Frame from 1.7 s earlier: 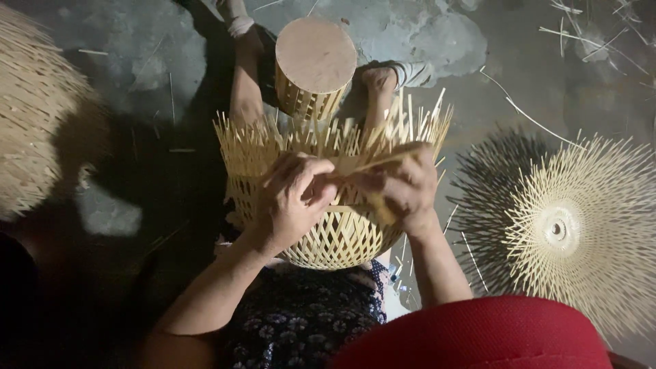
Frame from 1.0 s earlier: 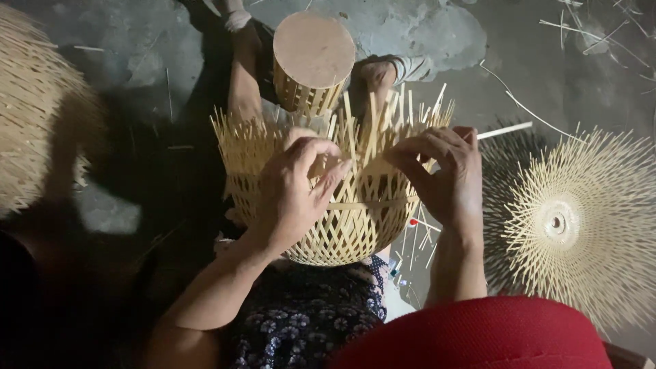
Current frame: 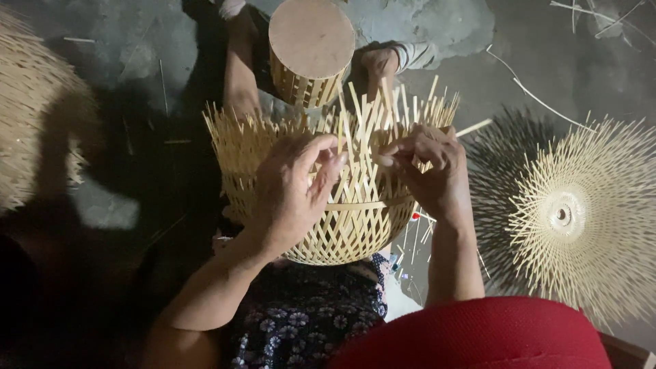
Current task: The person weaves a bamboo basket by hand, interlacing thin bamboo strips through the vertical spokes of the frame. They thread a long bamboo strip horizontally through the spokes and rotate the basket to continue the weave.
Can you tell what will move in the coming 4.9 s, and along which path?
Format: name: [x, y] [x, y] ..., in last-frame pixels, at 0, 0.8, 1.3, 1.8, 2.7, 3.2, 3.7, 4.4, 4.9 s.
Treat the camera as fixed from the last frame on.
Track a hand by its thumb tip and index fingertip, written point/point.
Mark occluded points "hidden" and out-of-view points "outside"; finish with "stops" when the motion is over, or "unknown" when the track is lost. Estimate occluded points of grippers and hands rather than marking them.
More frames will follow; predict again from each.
partly woven bamboo basket: [331, 187] [331, 182] [332, 181] [330, 180] [320, 168] [317, 170] [315, 175] [320, 184] [319, 181]
long bamboo weaving strip: [425, 141] [404, 150] [406, 148] [406, 157] [412, 138] [403, 143] [411, 149] [390, 172] [385, 169]
left hand: [340, 159]/[336, 143] [348, 152]/[331, 143] [350, 143]/[339, 142] [349, 147]/[334, 140] [341, 215]/[325, 178] [345, 219]/[319, 174] [350, 225]/[322, 163] [320, 177]/[309, 156] [320, 165]/[303, 165]
right hand: [387, 155]/[387, 153] [374, 158]/[386, 155] [374, 158]/[385, 158] [378, 166]/[386, 159] [352, 189]/[347, 170] [364, 183]/[364, 163] [356, 189]/[350, 175] [381, 177]/[389, 176] [379, 169]/[388, 170]

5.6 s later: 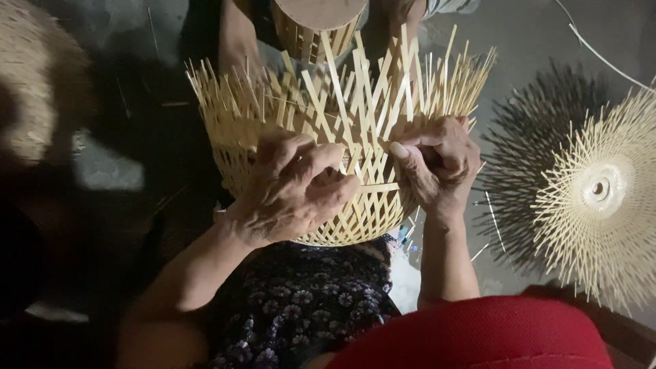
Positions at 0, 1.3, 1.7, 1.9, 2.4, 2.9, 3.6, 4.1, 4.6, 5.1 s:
long bamboo weaving strip: [405, 147] [471, 134] [473, 129] [474, 131] [470, 134] [471, 134] [477, 132] [478, 132] [446, 143] [406, 152]
left hand: [352, 186]/[353, 178] [341, 185]/[350, 178] [346, 193]/[351, 176] [345, 191]/[348, 173] [331, 163]/[342, 157] [336, 165]/[342, 162] [350, 174]/[363, 170] [354, 176]/[357, 166] [372, 214]/[347, 162] [369, 161]/[349, 134]
right hand: [388, 148]/[407, 147] [365, 226]/[384, 217] [364, 222]/[382, 202] [366, 218]/[383, 199] [368, 226]/[389, 201] [362, 224]/[384, 199] [373, 226]/[407, 191] [371, 224]/[403, 192] [403, 145]/[415, 142] [402, 151]/[412, 152]

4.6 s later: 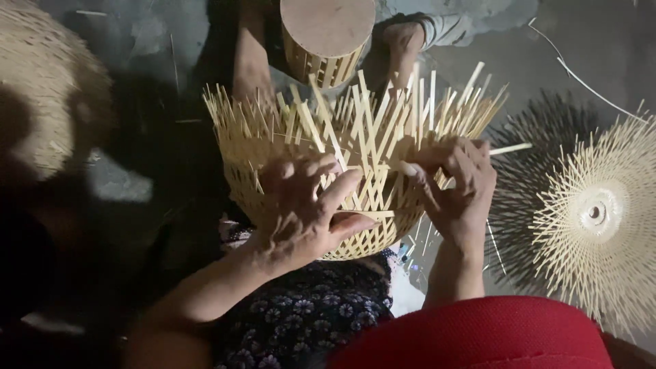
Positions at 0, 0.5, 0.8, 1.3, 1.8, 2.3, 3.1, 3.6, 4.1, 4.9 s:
long bamboo weaving strip: [446, 160] [408, 167] [405, 164] [406, 166] [401, 168] stops
left hand: [375, 225]/[353, 174] [373, 174]/[355, 148] [367, 157]/[348, 160] [383, 160]/[361, 152] [375, 207]/[351, 160] [373, 201]/[344, 156] [336, 147]/[322, 139] [336, 147]/[332, 123] [350, 145]/[346, 125] [376, 163]/[373, 147]
right hand: [405, 160]/[417, 158] [404, 166]/[414, 167] [406, 161]/[415, 169] [412, 163]/[414, 169] [411, 170]/[417, 168] [410, 165]/[416, 165] [407, 172]/[412, 175] [406, 167]/[408, 172] [405, 166]/[411, 172] [405, 168]/[416, 172]

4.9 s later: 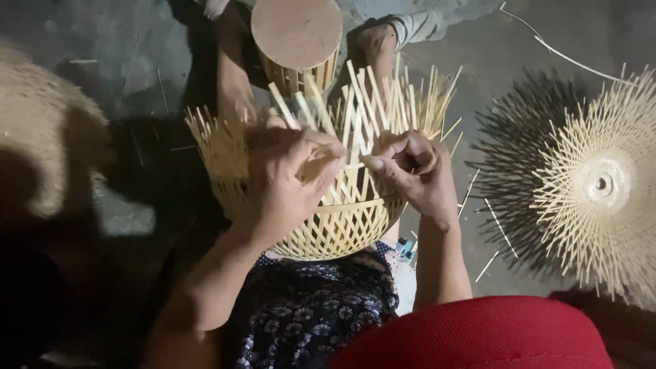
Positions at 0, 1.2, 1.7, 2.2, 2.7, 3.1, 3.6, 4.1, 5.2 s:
long bamboo weaving strip: [369, 164] [409, 176] [463, 181] [459, 168] [460, 182] [457, 174] [478, 194] [437, 202] [418, 153]
left hand: [344, 160]/[335, 145] [350, 183]/[348, 167] [358, 189]/[352, 158] [358, 187]/[360, 158] [360, 179]/[350, 151] [363, 182]/[348, 159] [357, 183]/[352, 170] [351, 181]/[341, 180] [351, 167]/[338, 164]
right hand: [374, 160]/[386, 162] [361, 172]/[361, 158] [387, 173]/[380, 156] [382, 170]/[379, 152] [387, 175]/[389, 166] [385, 156]/[387, 150] [364, 151]/[368, 130] [353, 163]/[353, 146] [379, 162]/[398, 159]

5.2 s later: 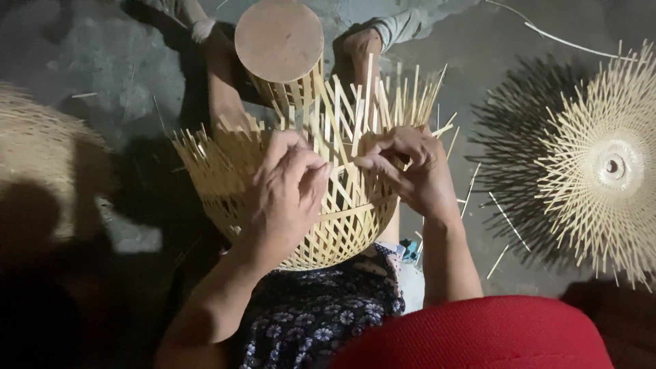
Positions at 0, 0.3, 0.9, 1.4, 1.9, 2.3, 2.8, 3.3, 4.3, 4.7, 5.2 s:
partly woven bamboo basket: [310, 187] [305, 189] [291, 191] [299, 180] [290, 185] [297, 178] [299, 171] [297, 173] [291, 184] stops
long bamboo weaving strip: [400, 149] [399, 153] [370, 171] [348, 166] [345, 166] [350, 167] [346, 160] [346, 164] [334, 170] [337, 169] [339, 167]
left hand: [331, 169]/[317, 168] [341, 161]/[326, 148] [160, 179]/[167, 159] [195, 171]/[221, 163] [312, 206]/[298, 211] [310, 191]/[297, 200] [323, 235]/[315, 202] [309, 233]/[301, 195] [303, 190]/[284, 173] [287, 154]/[270, 131] [280, 158]/[263, 150]
right hand: [361, 162]/[380, 157] [359, 174]/[363, 164] [339, 188]/[340, 180] [331, 190]/[351, 189] [327, 181]/[336, 173] [332, 182]/[343, 169] [328, 193]/[325, 178] [335, 188]/[335, 167] [338, 176]/[336, 172] stops

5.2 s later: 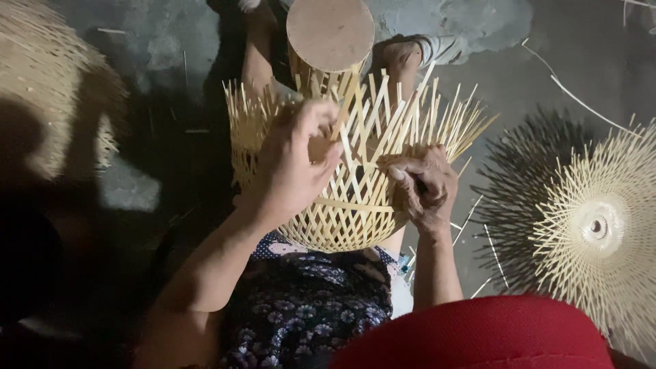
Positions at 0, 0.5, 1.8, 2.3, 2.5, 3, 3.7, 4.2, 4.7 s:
partly woven bamboo basket: [344, 167] [344, 171] [349, 171] [352, 168] [350, 170] [352, 167] [358, 166] stops
long bamboo weaving strip: [390, 166] [387, 172] [462, 190] [437, 195] [458, 198] [462, 188] [446, 200] [457, 184] [424, 188]
left hand: [337, 142]/[330, 128] [352, 148]/[341, 142] [370, 177]/[376, 164] [370, 180]/[377, 164] [368, 179]/[377, 166] [372, 180]/[379, 163] [383, 186]/[384, 169] [379, 192]/[377, 165] [374, 184]/[372, 168]
right hand: [389, 174]/[388, 170] [386, 174]/[384, 172] [399, 174]/[405, 159] [389, 173]/[395, 140] [388, 169]/[398, 143] [416, 157]/[425, 153] [395, 173]/[402, 159] [417, 183]/[418, 174] [402, 179]/[404, 165]

